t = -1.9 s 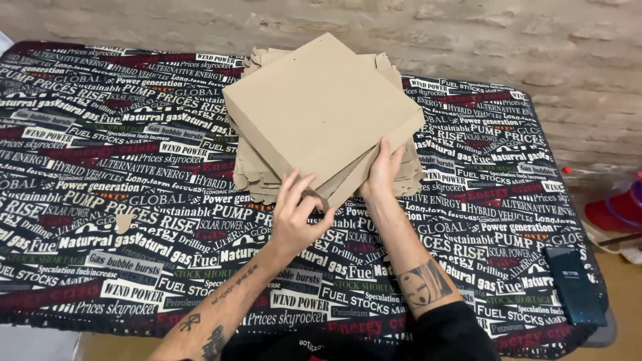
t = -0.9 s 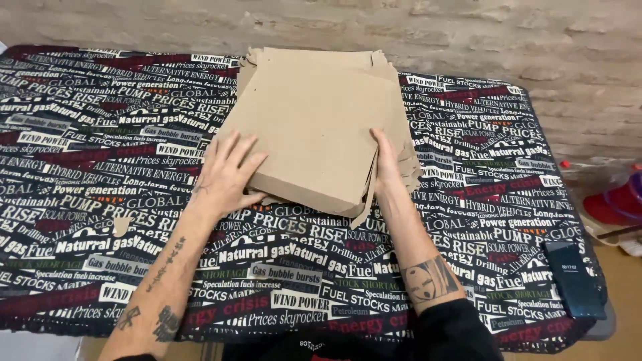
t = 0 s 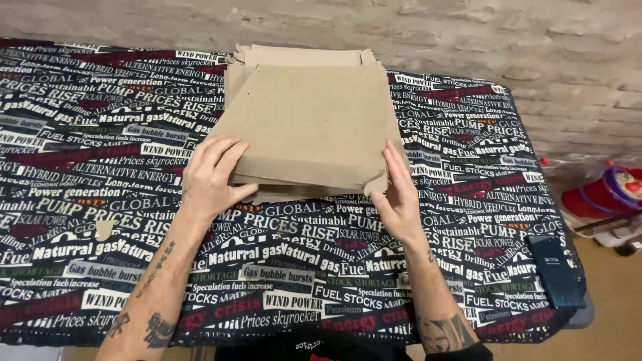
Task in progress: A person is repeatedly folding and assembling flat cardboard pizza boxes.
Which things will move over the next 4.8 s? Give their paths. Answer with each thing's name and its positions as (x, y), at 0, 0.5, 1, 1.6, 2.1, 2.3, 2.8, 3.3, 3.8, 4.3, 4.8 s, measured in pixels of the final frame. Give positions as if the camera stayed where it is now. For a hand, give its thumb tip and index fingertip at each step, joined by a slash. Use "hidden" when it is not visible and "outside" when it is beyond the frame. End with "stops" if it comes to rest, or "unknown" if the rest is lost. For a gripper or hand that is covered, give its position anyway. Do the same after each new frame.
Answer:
closed cardboard pizza box: (304, 130) (317, 125) (306, 133) (286, 136) (290, 136) (292, 137) (290, 136) (296, 128) (298, 127) (263, 133) (60, 140)
left hand: (263, 178)/(246, 143) (264, 174)/(254, 139) (263, 185)/(256, 149) (220, 168)/(209, 153) (200, 146)/(213, 139) (205, 149)/(210, 134) (223, 168)/(181, 116) (220, 154)/(225, 129) (225, 154)/(227, 134) (182, 163)/(187, 150) outside
right hand: (375, 189)/(389, 147) (387, 176)/(405, 144) (361, 193)/(403, 139) (373, 192)/(381, 158) (368, 194)/(377, 160) (369, 194)/(377, 161) (374, 200)/(372, 161) (374, 214)/(366, 163) (380, 186)/(371, 157) (334, 219)/(345, 173) (339, 212)/(340, 183)

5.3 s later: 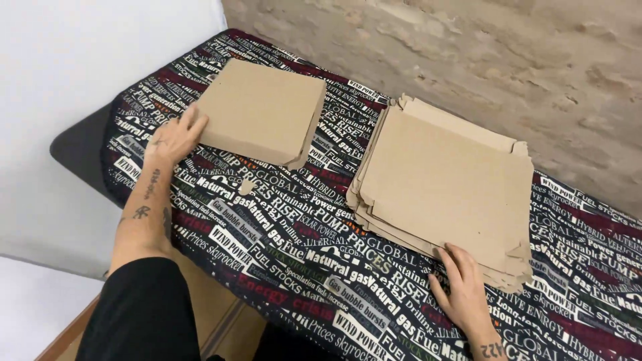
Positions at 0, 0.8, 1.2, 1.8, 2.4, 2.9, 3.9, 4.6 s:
closed cardboard pizza box: (261, 110) (237, 72) (240, 58) stops
cardboard pizza box lid: (448, 183) (448, 183) (448, 183) (448, 183) (455, 171) (456, 171) (461, 170) (429, 162)
left hand: (185, 135)/(198, 120) (241, 113)/(241, 104) (258, 110)/(262, 95) (358, 158)/(361, 139) (363, 207)/(367, 192) (369, 200)/(371, 195) (384, 194)/(382, 194) (348, 160)/(351, 159)
right hand: (431, 275)/(440, 248) (432, 276)/(438, 251) (433, 273)/(438, 250) (445, 254)/(449, 238) (453, 227)/(448, 227) (453, 223)/(448, 222) (453, 224)/(442, 217) (476, 227)/(467, 214)

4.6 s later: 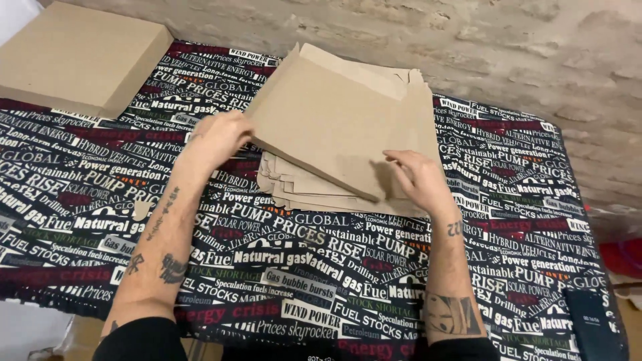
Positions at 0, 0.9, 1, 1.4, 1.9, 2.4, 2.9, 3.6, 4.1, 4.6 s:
cardboard pizza box lid: (329, 120) (320, 116) (322, 115) (325, 113) (325, 116) (327, 117) (328, 117) (345, 117) (348, 115) (349, 106)
left hand: (250, 142)/(253, 139) (330, 196)/(314, 197) (330, 193)/(314, 195) (329, 190)/(319, 191) (330, 192)/(331, 189) (329, 191)/(321, 191) (328, 200)/(323, 188) (303, 174)/(294, 163) (287, 154)/(285, 150) (277, 148)/(275, 146)
right hand: (390, 170)/(379, 160) (348, 185)/(346, 182) (348, 183)/(347, 181) (351, 181)/(350, 177) (347, 183)/(347, 180) (347, 184)/(347, 180) (343, 189)/(343, 185) (394, 178)/(392, 172) (399, 180)/(405, 165) (422, 150)/(416, 144)

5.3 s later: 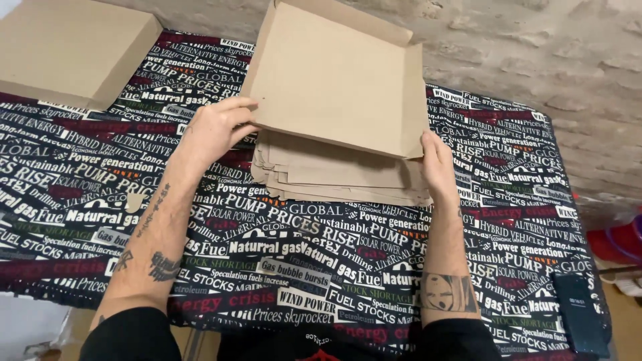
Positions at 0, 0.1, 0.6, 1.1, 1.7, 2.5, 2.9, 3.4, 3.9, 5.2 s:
cardboard pizza box lid: (336, 77) (334, 72) (319, 63) (297, 67) (125, 171) (103, 177) stops
cardboard pizza box base: (339, 160) (339, 160) (339, 160) (344, 147) (326, 128) (327, 124) (344, 130) (345, 132) (324, 117) (311, 126)
left hand: (257, 126)/(256, 124) (253, 123)/(251, 122) (238, 117)/(237, 114) (213, 120)/(210, 117) (49, 262)/(48, 262) (279, 176)/(283, 146) (280, 165)/(272, 159) (338, 188)/(340, 184) (276, 142)/(281, 140) (281, 187)/(280, 186)
right hand: (425, 135)/(411, 130) (425, 136)/(408, 129) (363, 184)/(360, 167) (374, 170)/(366, 159) (373, 170)/(368, 161) (377, 174)/(366, 164) (423, 172)/(412, 155) (427, 175)/(415, 158) (380, 172)/(369, 156) (320, 182)/(325, 176)

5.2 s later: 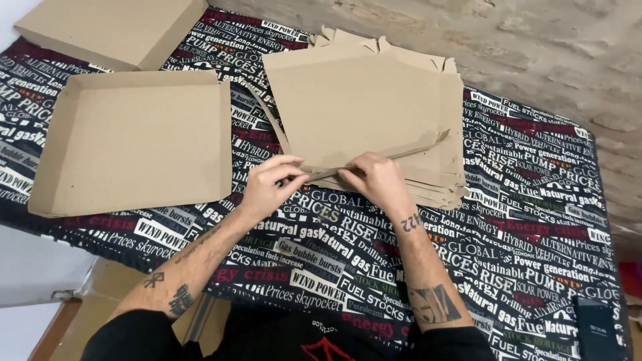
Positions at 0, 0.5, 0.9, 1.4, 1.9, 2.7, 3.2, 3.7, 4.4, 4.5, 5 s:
cardboard pizza box base: (346, 112) (351, 111) (329, 99) (326, 94) (362, 97) (362, 99) (383, 106) (336, 99) (341, 101) (342, 101) (355, 106)
left hand: (304, 174)/(303, 173) (303, 177)/(303, 168) (250, 123)/(250, 115) (363, 180)/(362, 167) (339, 166)/(338, 167) (340, 170)/(336, 168) (335, 171)/(333, 160) (306, 142)/(313, 134) (359, 179)/(346, 184) (359, 179)/(346, 183) (341, 198)/(336, 171)
right hand: (342, 174)/(347, 169) (332, 181)/(333, 172) (417, 156)/(414, 144) (384, 165)/(378, 153) (373, 169)/(372, 152) (367, 165)/(366, 157) (351, 172)/(354, 164) (402, 164)/(399, 142) (372, 171)/(372, 163) (369, 173)/(370, 165) (401, 165)/(403, 164)

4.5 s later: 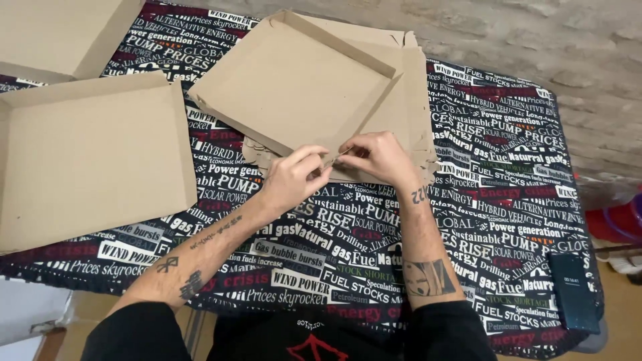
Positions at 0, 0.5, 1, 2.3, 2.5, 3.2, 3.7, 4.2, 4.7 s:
cardboard pizza box lid: (92, 158) (92, 158) (81, 164) (388, 45) (371, 74) (350, 84) (336, 89) (337, 95) (324, 147)
cardboard pizza box base: (296, 88) (311, 91) (335, 99) (339, 154) stops
left hand: (328, 167)/(316, 173) (312, 190)/(303, 162) (186, 192)/(175, 199) (256, 57)/(266, 51) (272, 88)/(260, 88) (284, 106)/(261, 118) (272, 115)/(257, 134) (267, 117)/(247, 119) (253, 140)/(237, 140)
right hand: (339, 159)/(338, 151) (371, 147)/(372, 145) (402, 153)/(394, 149) (446, 107)/(454, 100) (423, 124)/(429, 123) (407, 130)/(410, 130) (397, 134)/(414, 130) (391, 136)/(408, 127) (391, 144)/(412, 137)

